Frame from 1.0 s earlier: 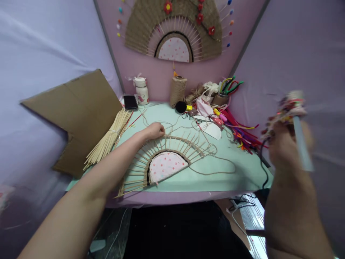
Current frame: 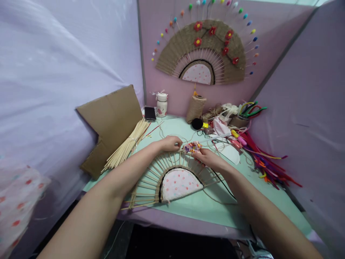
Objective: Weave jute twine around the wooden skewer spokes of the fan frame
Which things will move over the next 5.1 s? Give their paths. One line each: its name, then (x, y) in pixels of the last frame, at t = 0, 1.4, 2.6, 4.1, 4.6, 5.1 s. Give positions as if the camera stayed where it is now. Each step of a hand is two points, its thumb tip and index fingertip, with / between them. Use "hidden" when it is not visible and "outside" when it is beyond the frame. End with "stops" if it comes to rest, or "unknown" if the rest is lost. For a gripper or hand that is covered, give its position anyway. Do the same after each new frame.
wooden skewer fan frame: (179, 170) (179, 170) (179, 170) (166, 165) (187, 127) (185, 132)
colorful patterned hot glue gun: (192, 149) (191, 150) hidden (288, 200) stops
loose strand of jute twine: (217, 180) (217, 180) (217, 180) (217, 180) (208, 167) (206, 166)
left hand: (178, 148)/(179, 149) (178, 148)/(181, 149) (178, 141)/(180, 141) (173, 193)/(169, 186) (186, 146)/(183, 140) (185, 149)/(183, 143)

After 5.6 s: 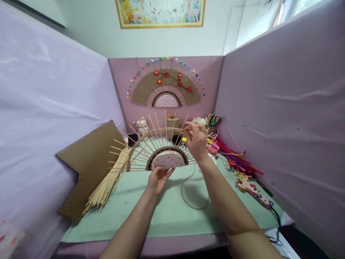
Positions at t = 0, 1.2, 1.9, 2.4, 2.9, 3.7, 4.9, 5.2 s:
wooden skewer fan frame: (165, 151) (167, 152) (167, 153) (168, 152) (164, 151) (162, 149) (159, 147) (159, 147)
left hand: (164, 167)/(162, 163) (165, 169)/(163, 164) (166, 168)/(163, 164) (165, 169)/(163, 163) (162, 167)/(161, 160) (161, 164)/(158, 161) (158, 163)/(156, 160) (158, 162)/(156, 159)
right hand: (187, 130)/(185, 123) (192, 134)/(188, 131) (199, 130)/(196, 128) (198, 132)/(194, 130) (210, 142)/(210, 141) (203, 146)/(202, 146) stops

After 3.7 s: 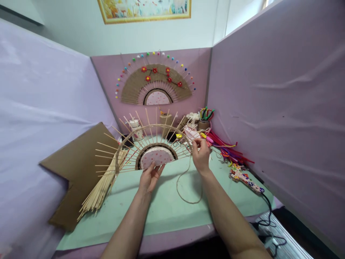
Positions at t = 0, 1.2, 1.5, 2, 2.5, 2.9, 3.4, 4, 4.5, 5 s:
wooden skewer fan frame: (155, 147) (153, 146) (152, 146) (153, 147) (156, 148) (157, 156) (149, 147) (157, 146) (160, 147) (160, 148)
left hand: (155, 163)/(151, 160) (152, 162)/(149, 159) (151, 161)/(149, 159) (152, 161)/(150, 159) (155, 162)/(154, 160) (171, 169)/(169, 169) (167, 137)/(168, 126) (172, 129)/(171, 129) (174, 131)/(174, 131) (173, 132)/(172, 132)
right hand: (194, 142)/(193, 142) (193, 143)/(194, 144) (193, 143)/(193, 144) (193, 144)/(193, 139) (189, 151)/(186, 148) (191, 153)/(188, 155) (180, 138)/(176, 138) (200, 130)/(198, 131) (201, 129)/(201, 132) (204, 132)/(203, 133)

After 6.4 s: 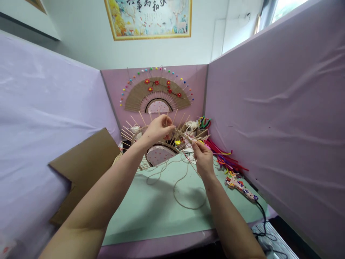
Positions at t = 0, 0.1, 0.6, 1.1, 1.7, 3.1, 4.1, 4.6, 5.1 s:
wooden skewer fan frame: (161, 146) (160, 146) (159, 147) (157, 142) (156, 142) (157, 144) (163, 155) (159, 154) (154, 155)
loose strand of jute twine: (186, 174) (185, 174) (185, 175) (185, 174) (186, 173) (187, 172) (191, 199) (188, 206) (186, 206)
left hand: (176, 128)/(173, 125) (177, 128)/(173, 122) (178, 129)/(172, 118) (182, 140)/(188, 128) (183, 135)/(185, 135) (187, 140)/(187, 138) (187, 161)/(188, 164) (188, 162)/(184, 155) (182, 165)/(179, 156)
right hand: (192, 143)/(190, 144) (192, 142)/(189, 143) (191, 143)/(189, 144) (191, 141)/(187, 141) (199, 144)/(199, 143) (209, 146)/(217, 144) (195, 153)/(195, 158) (195, 173)/(192, 172) (189, 181)/(185, 178)

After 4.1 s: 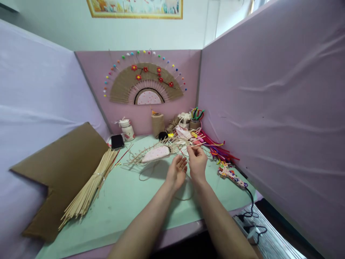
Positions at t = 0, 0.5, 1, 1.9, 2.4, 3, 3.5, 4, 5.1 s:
wooden skewer fan frame: (155, 150) (151, 148) (146, 150) (144, 147) (144, 149) (142, 149) (141, 153) stops
colorful patterned hot glue gun: (232, 176) (232, 176) (232, 176) (232, 176) (231, 172) (230, 171) (191, 179) (189, 179) (188, 178)
loose strand of jute twine: (185, 191) (183, 196) (180, 197) (190, 196) (183, 198) stops
left hand: (181, 154)/(182, 157) (182, 156)/(178, 148) (176, 159)/(173, 149) (175, 158)/(172, 148) stops
right hand: (189, 146)/(190, 151) (189, 166)/(186, 165) (184, 174)/(179, 171) (196, 174)/(194, 176) (228, 175)/(231, 168) (228, 178)/(226, 180) (190, 184)/(189, 183) stops

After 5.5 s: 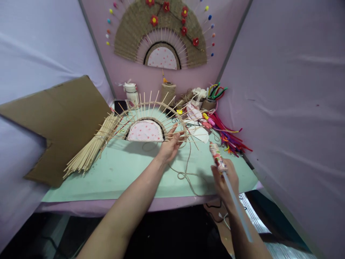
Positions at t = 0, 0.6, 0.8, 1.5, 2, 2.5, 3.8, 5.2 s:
wooden skewer fan frame: (146, 123) (146, 122) (146, 123) (149, 119) (154, 123) (150, 123) (154, 125) (163, 122)
colorful patterned hot glue gun: (218, 160) (228, 163) (238, 169) stops
loose strand of jute twine: (184, 173) (184, 173) (184, 173) (195, 167) (186, 166) (186, 164) (186, 165) (192, 160)
left hand: (182, 133)/(178, 123) (182, 133)/(177, 123) (181, 133)/(176, 123) (186, 137)/(182, 126) (186, 138)/(185, 128) (185, 135)/(182, 124) (186, 137)/(184, 128) (191, 144)/(192, 135)
right hand: (214, 165)/(214, 160) (215, 159)/(217, 150) (187, 153)/(189, 144) (208, 143)/(208, 146) (188, 146)/(190, 150) (186, 146)/(188, 151) (194, 144)/(195, 149) (205, 145)/(209, 153)

